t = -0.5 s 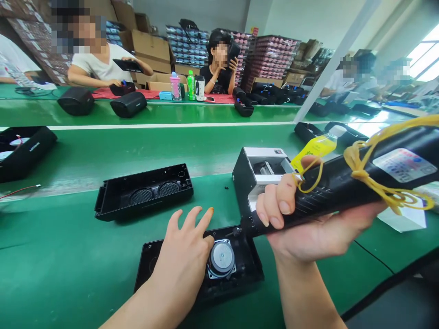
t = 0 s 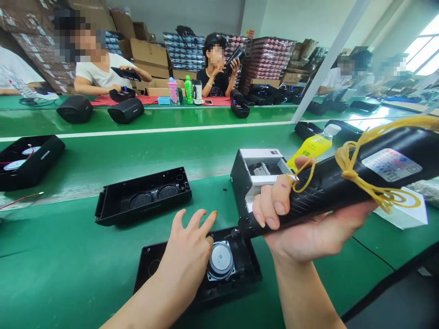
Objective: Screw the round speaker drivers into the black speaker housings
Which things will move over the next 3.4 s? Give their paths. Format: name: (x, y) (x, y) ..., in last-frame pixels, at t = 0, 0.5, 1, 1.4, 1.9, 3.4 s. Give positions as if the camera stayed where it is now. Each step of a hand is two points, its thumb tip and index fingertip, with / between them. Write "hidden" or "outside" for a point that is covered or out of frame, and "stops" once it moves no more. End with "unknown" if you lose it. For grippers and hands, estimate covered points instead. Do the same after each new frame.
black electric screwdriver with yellow bands: (336, 183) (335, 195) (270, 202) (260, 206) (256, 216) (228, 192)
left hand: (199, 244)/(203, 252) (183, 245)/(182, 255) (195, 257)/(194, 269) (197, 258)/(195, 268) (197, 262)/(199, 270) (206, 309)/(217, 261)

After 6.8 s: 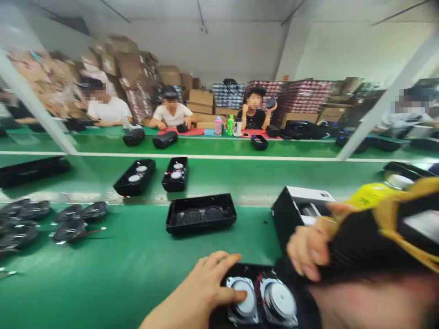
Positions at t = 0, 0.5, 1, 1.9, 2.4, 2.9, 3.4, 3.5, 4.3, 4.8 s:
black electric screwdriver with yellow bands: (377, 236) (302, 229) (354, 234) (376, 254) (377, 253) (376, 252) (381, 251) (379, 250) (362, 250) (305, 222)
left hand: (230, 328)/(246, 302) (220, 324)/(246, 297) (244, 278)/(249, 282) (256, 282)/(251, 288) (254, 281)/(251, 287) (257, 285)/(256, 289) (245, 284)/(254, 283) (247, 285)/(254, 287) (242, 304)/(248, 276) (241, 306)/(243, 284)
right hand: outside/(330, 211) (326, 245)/(271, 219) (391, 244)/(305, 213) outside/(348, 229) outside/(350, 230) (427, 258)/(341, 230) (434, 261)/(341, 227) (432, 260)/(341, 227) (404, 248)/(328, 225) (320, 233)/(277, 223)

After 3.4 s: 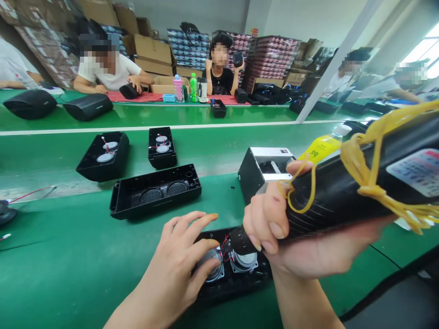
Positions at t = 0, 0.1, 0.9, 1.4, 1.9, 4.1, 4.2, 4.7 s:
black electric screwdriver with yellow bands: (346, 192) (344, 191) (324, 195) (263, 176) (252, 172) (428, 154) (395, 158) (386, 161)
left hand: (210, 250)/(219, 247) (213, 250)/(219, 250) (211, 266)/(214, 241) stops
right hand: (409, 190)/(301, 171) (406, 190)/(302, 171) (376, 181)/(287, 171) (278, 185)/(233, 185) (268, 185)/(230, 193) outside/(366, 150) outside/(351, 151) (437, 171)/(341, 147)

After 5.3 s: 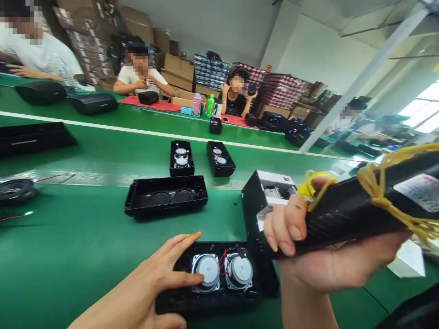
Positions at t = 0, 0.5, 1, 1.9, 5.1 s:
black electric screwdriver with yellow bands: (350, 208) (227, 208) (219, 207) (211, 215) outside
left hand: (174, 323)/(201, 280) (179, 322)/(206, 281) (179, 322)/(207, 280) outside/(206, 282) unknown
right hand: (438, 224)/(313, 186) (242, 215)/(207, 195) (231, 214)/(204, 198) (221, 233)/(193, 213) outside/(426, 196)

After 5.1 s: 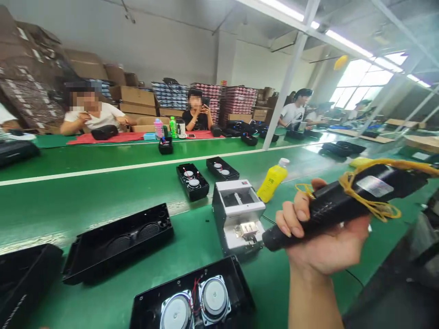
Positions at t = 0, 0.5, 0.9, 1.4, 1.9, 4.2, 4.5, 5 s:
black electric screwdriver with yellow bands: (340, 203) (294, 193) (287, 194) (289, 227) (250, 244) (293, 214) (283, 204) (289, 224)
right hand: (389, 208)/(313, 182) (312, 202)/(274, 186) (303, 201)/(265, 180) (327, 219)/(281, 195) (272, 243)/(237, 226) (334, 225)/(300, 184) (306, 203)/(270, 188) (326, 225)/(284, 190)

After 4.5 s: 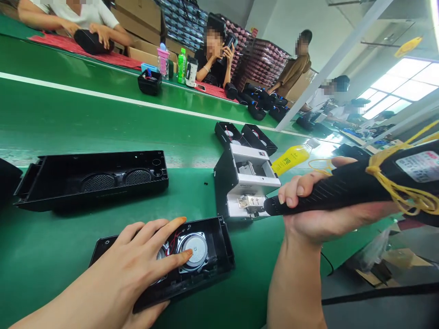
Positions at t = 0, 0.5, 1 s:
black electric screwdriver with yellow bands: (353, 185) (358, 213) hidden
left hand: (156, 280)/(194, 254) (141, 294)/(188, 251) (150, 301)/(186, 255)
right hand: (422, 190)/(334, 159) outside/(369, 166) unknown

